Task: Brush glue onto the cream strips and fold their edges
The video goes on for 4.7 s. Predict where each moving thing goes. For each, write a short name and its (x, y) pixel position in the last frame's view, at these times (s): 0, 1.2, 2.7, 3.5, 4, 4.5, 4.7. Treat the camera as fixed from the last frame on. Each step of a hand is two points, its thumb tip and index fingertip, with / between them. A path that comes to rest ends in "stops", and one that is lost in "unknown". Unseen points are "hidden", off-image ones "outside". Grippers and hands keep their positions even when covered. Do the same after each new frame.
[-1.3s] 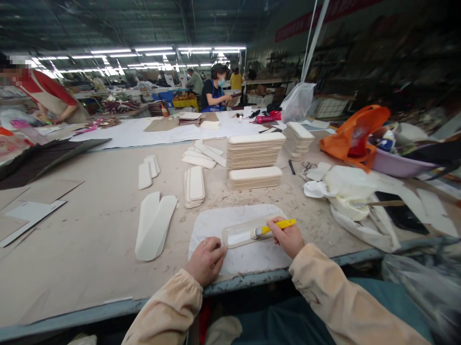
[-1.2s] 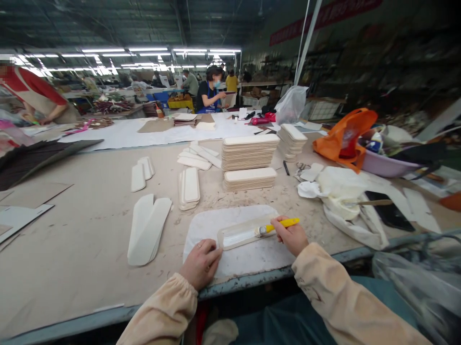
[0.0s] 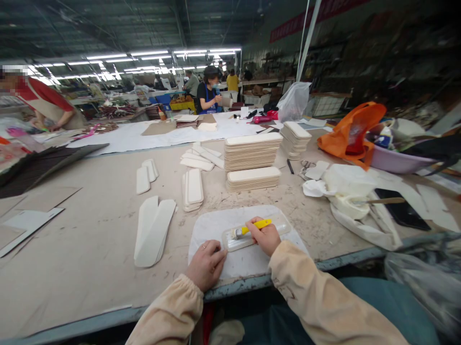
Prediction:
yellow-handled glue brush: (249, 228) (268, 224) (283, 225) (289, 217) (359, 214) (342, 214) (340, 215)
rounded cream strip: (156, 233) (156, 233) (156, 233) (156, 233) (156, 233) (156, 233) (169, 228)
left hand: (223, 258)/(229, 254) (223, 257)/(229, 255) (224, 258)/(229, 255) (224, 257)/(228, 254) (171, 238)/(159, 233) (158, 245)/(145, 242) (158, 245)/(147, 240)
right hand: (248, 222)/(249, 228) (266, 219)/(265, 224) (279, 221)/(278, 225) (285, 212)/(284, 215) (357, 206)/(353, 214) (345, 205)/(340, 213) (339, 205)/(334, 211)

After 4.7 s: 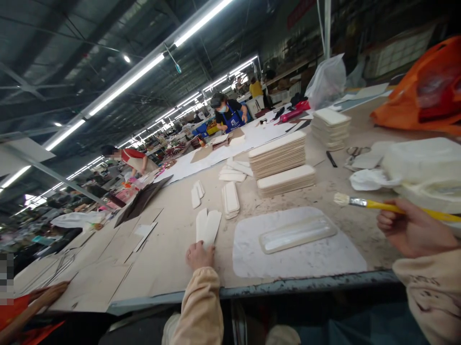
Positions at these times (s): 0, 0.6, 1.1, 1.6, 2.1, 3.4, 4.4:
yellow-handled glue brush: (396, 209) (374, 202) (354, 208) (337, 212) (331, 215) (334, 215) (310, 226)
rounded cream strip: (211, 230) (244, 230) (311, 239) (294, 230) (291, 232) (290, 232) (287, 234)
left hand: (210, 246)/(203, 242) (229, 241)/(227, 233) (277, 247)/(279, 244) (263, 235)/(259, 229) (264, 239)/(259, 234) stops
right hand: (391, 196)/(387, 205) (367, 201)/(366, 202) (342, 217)/(352, 210) (321, 218)/(332, 215) (319, 221)/(325, 217) (324, 223)/(328, 217) (306, 234)/(307, 234)

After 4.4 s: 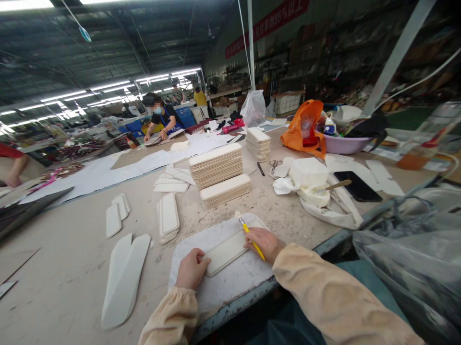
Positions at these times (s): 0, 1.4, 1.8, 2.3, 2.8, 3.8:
yellow-handled glue brush: (249, 235) (265, 222) (270, 221) (272, 216) (274, 214) (251, 169)
larger beige backing strip: (231, 250) (222, 246) (223, 238) (225, 239) (233, 236) (223, 184)
rounded cream strip: (230, 248) (222, 243) (223, 235) (225, 236) (233, 233) (223, 183)
left hand: (206, 259)/(204, 258) (193, 234)/(183, 225) (183, 232)/(174, 228) (190, 238)/(185, 235) (202, 241)/(203, 238) (206, 189)/(200, 188)
right hand: (247, 245)/(247, 244) (257, 236)/(263, 227) (261, 228)/(269, 224) (261, 222)/(269, 219) (262, 219)/(271, 215) (243, 169)/(249, 168)

